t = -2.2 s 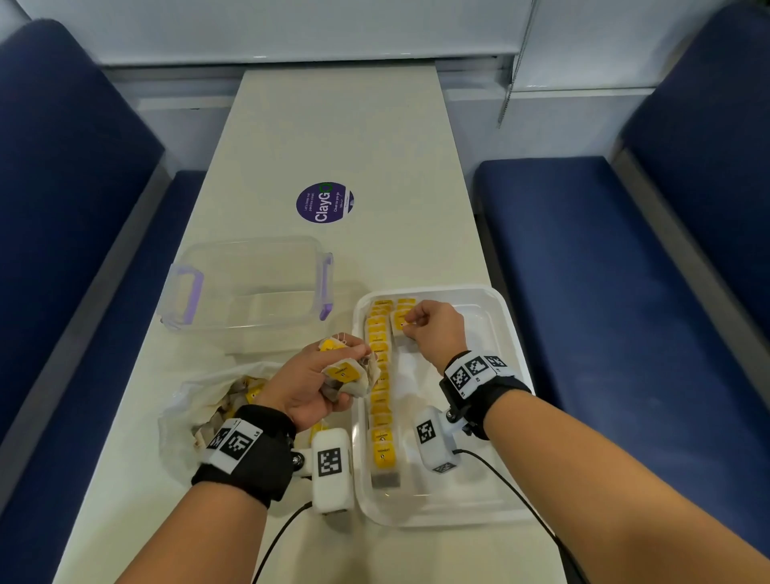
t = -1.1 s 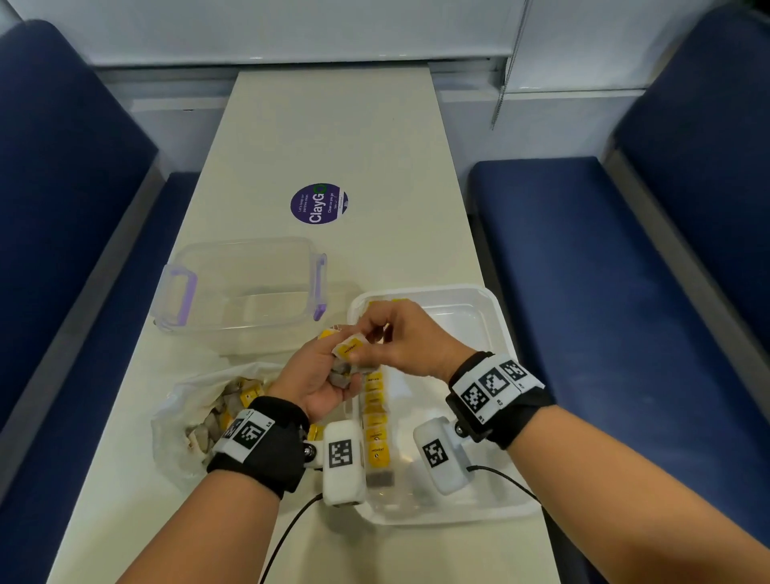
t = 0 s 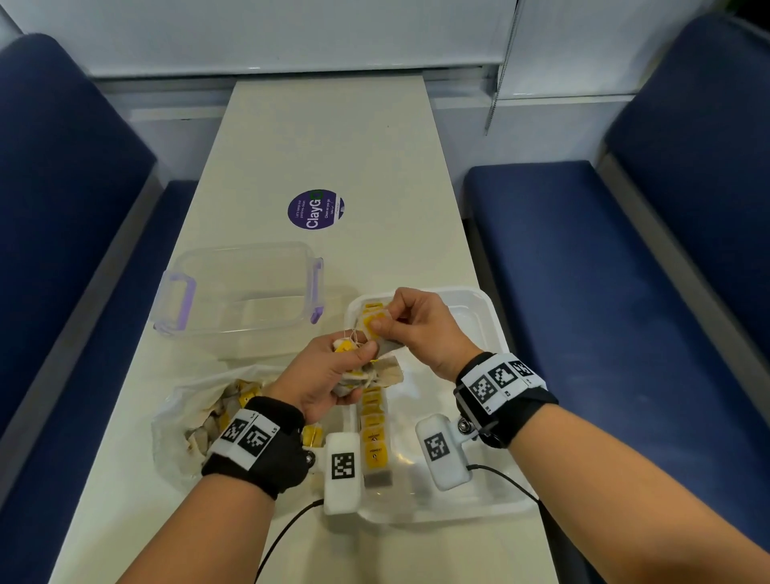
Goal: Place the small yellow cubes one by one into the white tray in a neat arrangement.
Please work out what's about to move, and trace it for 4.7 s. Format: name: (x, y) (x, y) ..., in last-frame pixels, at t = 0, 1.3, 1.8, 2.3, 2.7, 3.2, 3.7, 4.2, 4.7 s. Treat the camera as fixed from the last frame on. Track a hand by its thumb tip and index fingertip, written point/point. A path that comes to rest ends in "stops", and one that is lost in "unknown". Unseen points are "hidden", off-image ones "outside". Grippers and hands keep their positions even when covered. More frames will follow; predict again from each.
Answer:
bunch of yellow-tagged tea bags: (356, 366) (337, 357) (333, 356) (342, 357) (338, 356) (329, 360) (337, 362) (342, 362) (336, 359)
yellow-tagged tea bag: (378, 328) (395, 338) hidden hidden hidden (391, 335) stops
yellow-tagged tea bag: hidden hidden (365, 334) (380, 344) (374, 334) (391, 348) stops
yellow-tagged tea bag: hidden hidden hidden hidden hidden hidden hidden (358, 324) (377, 337)
left hand: (378, 341)/(378, 339) (350, 330)/(354, 328) (348, 321)/(347, 325) (369, 333)/(369, 330) (360, 325)/(359, 324) (352, 332)/(352, 330) (337, 313)/(356, 323) (356, 324)/(363, 324) (354, 332)/(358, 319)
right hand: (369, 325)/(389, 323) (382, 353)/(395, 337) (362, 353)/(357, 333) (371, 351)/(388, 319) (378, 329)/(386, 322) (391, 358)/(395, 346) (370, 327)/(373, 321) (363, 323)/(360, 319) (377, 326)/(373, 328)

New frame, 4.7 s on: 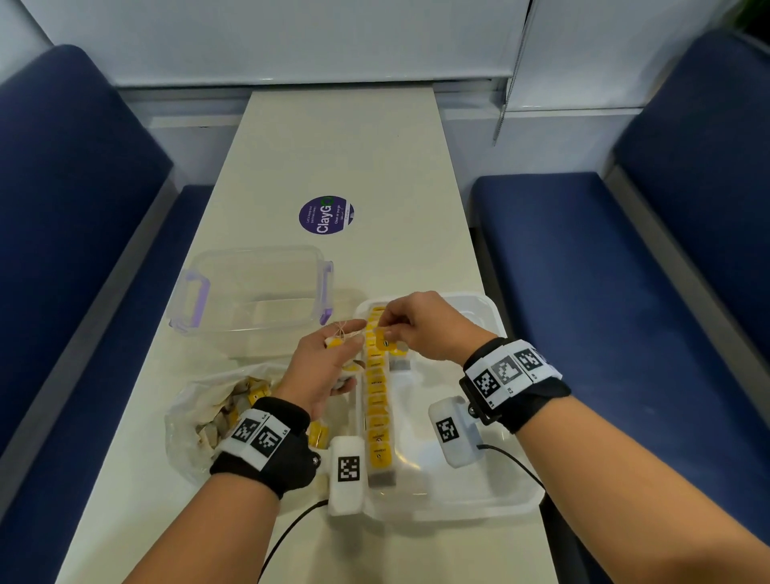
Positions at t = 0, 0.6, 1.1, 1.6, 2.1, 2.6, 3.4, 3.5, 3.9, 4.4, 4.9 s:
bunch of yellow-tagged tea bags: (344, 359) (357, 357) (352, 351) (344, 354) (342, 354) (343, 355) (352, 370) (354, 375) (353, 366) (358, 364) (358, 370)
yellow-tagged tea bag: (384, 338) (383, 341) (381, 325) (397, 357) stops
yellow-tagged tea bag: hidden hidden hidden hidden hidden hidden (352, 344) (352, 355) (366, 335) (375, 327) (394, 336)
left hand: (362, 333)/(366, 321) (384, 341)/(382, 341) (374, 325)/(374, 330) (365, 329)/(367, 333) (363, 328)/(365, 333) (363, 328)/(364, 334) (327, 304)/(373, 334) (331, 305)/(372, 338) (354, 310)/(373, 332) (358, 313)/(362, 335) (385, 339)/(386, 333)
right hand: (385, 328)/(380, 330) (386, 329)/(387, 333) (387, 333)/(397, 343) (398, 360)/(412, 369) (393, 364)/(404, 363) (399, 355)/(404, 351) (351, 353)/(346, 325) (355, 354)/(353, 343) (367, 327)/(368, 328) (372, 331)/(375, 327) (382, 348)/(394, 322)

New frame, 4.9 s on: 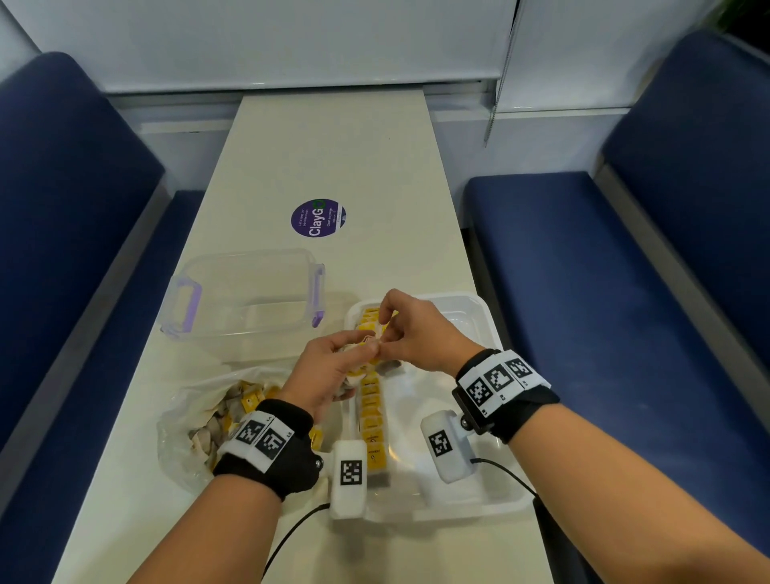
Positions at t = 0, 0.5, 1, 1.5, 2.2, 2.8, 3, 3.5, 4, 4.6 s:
yellow-tagged tea bag: (384, 337) (379, 356) (379, 358) (376, 351) (390, 363) stops
yellow-tagged tea bag: hidden hidden hidden hidden hidden hidden (356, 354) (374, 342) (383, 346) (381, 358)
left hand: (376, 341)/(377, 334) (371, 338)/(367, 344) (377, 362)/(382, 364) (373, 354)/(373, 351) (358, 346)/(361, 344) (357, 333)/(359, 337) (350, 316)/(363, 330) (379, 342)/(376, 340) (384, 344)/(378, 334) (389, 355)/(385, 351)
right hand: (373, 349)/(384, 323) (385, 362)/(389, 357) (382, 360)/(391, 354) (382, 356)/(390, 345) (392, 371)/(396, 362) (377, 345)/(387, 353) (352, 354)/(381, 360) (368, 327)/(373, 345) (383, 349)/(386, 322) (381, 363)/(384, 359)

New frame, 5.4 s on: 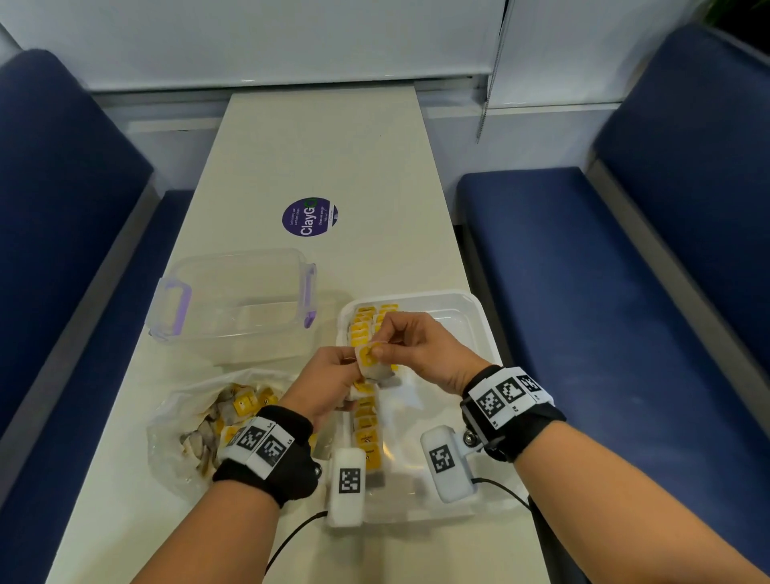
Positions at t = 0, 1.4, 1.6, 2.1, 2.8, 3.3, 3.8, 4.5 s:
bunch of yellow-tagged tea bags: (356, 385) (344, 368) (347, 367) (358, 368) (346, 355) (353, 369) (352, 370) (346, 374)
yellow-tagged tea bag: (372, 360) (385, 374) stops
yellow-tagged tea bag: hidden hidden hidden (360, 331) (371, 339) (386, 357) (379, 364) (386, 377)
left hand: (381, 363)/(384, 367) (343, 321)/(352, 331) (321, 308)/(347, 322) (372, 330)/(374, 333) (377, 342)/(370, 317) (363, 338)/(362, 350) (370, 339)/(369, 351) (359, 343)/(359, 346)
right hand: (372, 351)/(378, 348) (383, 380)/(389, 368) (358, 339)/(362, 350) (365, 329)/(373, 324) (378, 339)/(381, 336) (386, 352)/(388, 342) (384, 370)/(387, 360) (394, 382)/(400, 375)

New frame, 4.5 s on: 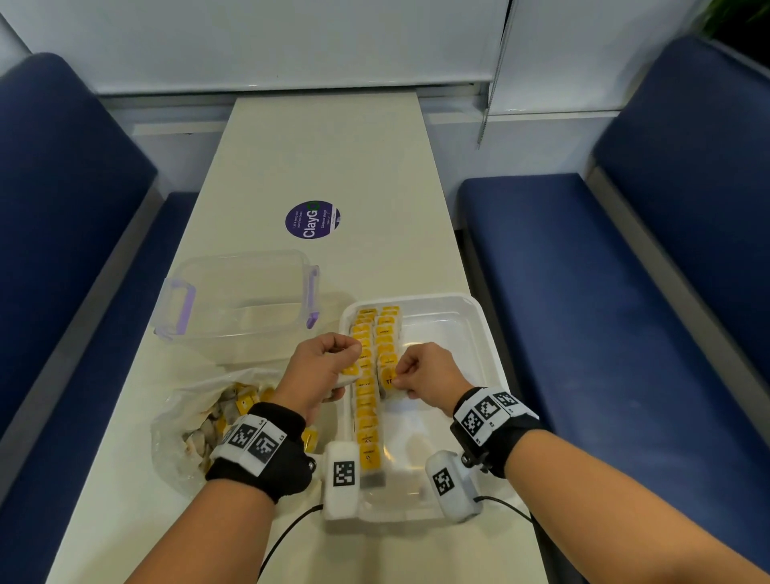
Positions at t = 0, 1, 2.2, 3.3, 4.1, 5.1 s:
bunch of yellow-tagged tea bags: (348, 374) (343, 370) (334, 373) (333, 370) hidden (333, 380)
yellow-tagged tea bag: hidden hidden (360, 354) (364, 372) (387, 383) (389, 395)
left hand: (360, 344)/(361, 347) (352, 331)/(354, 341) (359, 324)/(359, 327) (370, 363)/(363, 342) (359, 347)/(361, 350) (343, 329)/(353, 347)
right hand: (395, 383)/(401, 376) (381, 399)/(389, 385) (355, 345)/(373, 337) (365, 373)/(366, 367) (400, 391)/(397, 382) (388, 406)/(394, 391)

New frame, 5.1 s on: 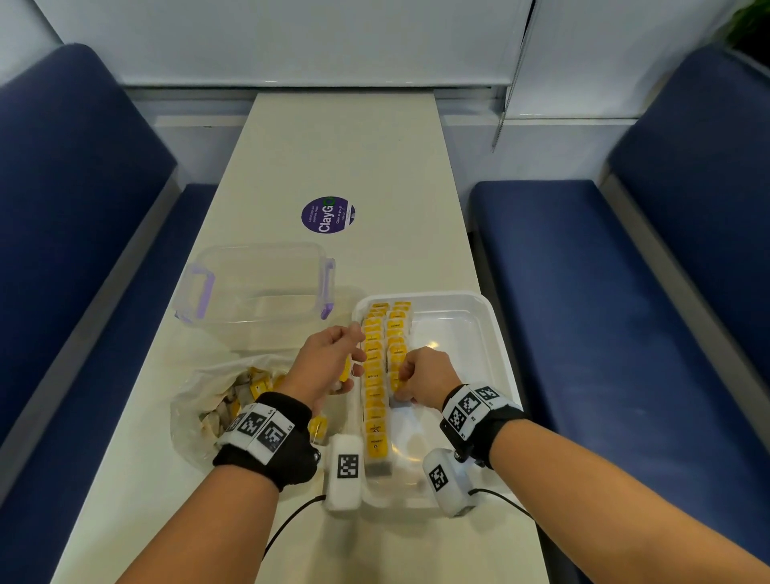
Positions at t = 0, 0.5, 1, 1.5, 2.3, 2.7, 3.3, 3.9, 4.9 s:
yellow-tagged tea bag: hidden (353, 360) (356, 355) (372, 343) (394, 349) (383, 329) (402, 390) (399, 394) (401, 397)
left hand: (357, 320)/(366, 338) (324, 297)/(365, 324) (361, 314)/(372, 323) (382, 350)/(375, 346) (397, 352)/(385, 353) (382, 328)/(374, 333) (367, 351)/(368, 339) (370, 353)/(373, 341) (372, 340)/(371, 317)
right hand: (396, 398)/(403, 384) (350, 372)/(355, 356) (361, 347)/(365, 346) (377, 338)/(382, 348) (381, 347)/(368, 348) (383, 340)/(400, 329) (407, 394)/(401, 387) (406, 409)/(402, 396) (375, 345)/(385, 340)

